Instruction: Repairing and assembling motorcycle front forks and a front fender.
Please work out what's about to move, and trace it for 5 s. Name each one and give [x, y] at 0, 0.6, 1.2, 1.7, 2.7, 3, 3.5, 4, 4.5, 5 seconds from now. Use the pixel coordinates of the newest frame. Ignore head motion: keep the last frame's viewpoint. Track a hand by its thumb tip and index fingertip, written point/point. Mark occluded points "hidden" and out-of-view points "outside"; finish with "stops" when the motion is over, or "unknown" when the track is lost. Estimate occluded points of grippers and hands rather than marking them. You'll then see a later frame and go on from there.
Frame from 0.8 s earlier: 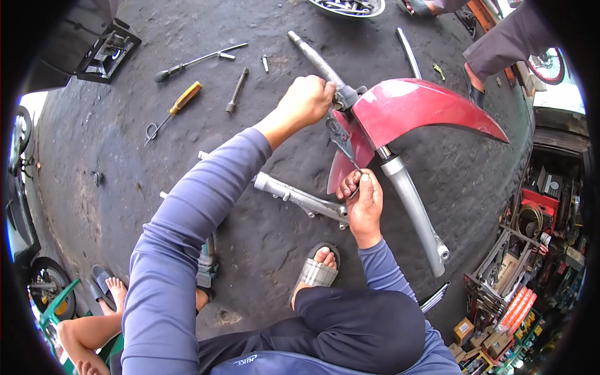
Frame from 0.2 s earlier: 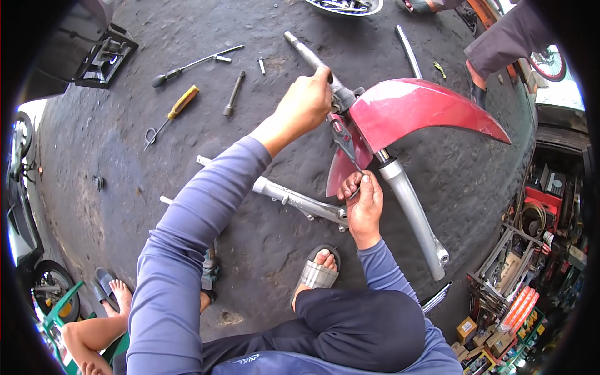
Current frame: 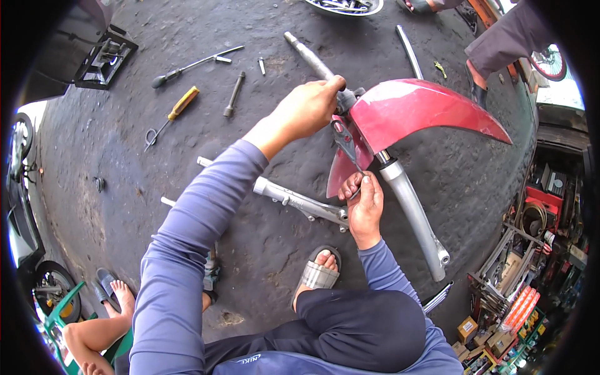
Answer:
dark metal bracket with wire guide: [345, 142] [347, 139] [351, 145] [348, 138] [341, 126] [339, 124] [340, 129] [339, 128] [341, 128] [341, 134]
short silver clamp bolt: hidden [307, 101] hidden hidden [331, 99] [328, 97] hidden hidden hidden hidden
left hand: [340, 96]/[339, 85] [300, 65]/[305, 84] [350, 116]/[356, 98] [348, 109]/[352, 92] [327, 100]/[326, 92] [322, 96]/[322, 87] [327, 106]/[327, 97] [321, 104]/[333, 90] [335, 104]/[329, 94] [338, 117]/[339, 105]

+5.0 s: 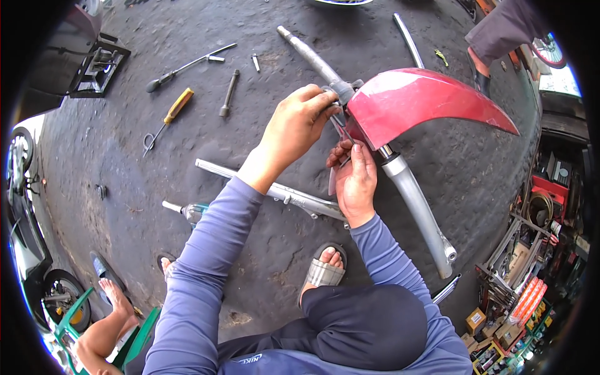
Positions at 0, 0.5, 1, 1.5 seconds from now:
teal cordless impact wrench: [194, 214] [194, 214] [194, 214] [238, 228]
left hand: [336, 110]/[336, 98] [330, 113]/[339, 105] [207, 220]/[176, 214] [259, 252]/[241, 232]
right hand: [361, 144]/[345, 144] [361, 145]/[346, 144] [364, 146]/[350, 144] [280, 255]/[273, 222]

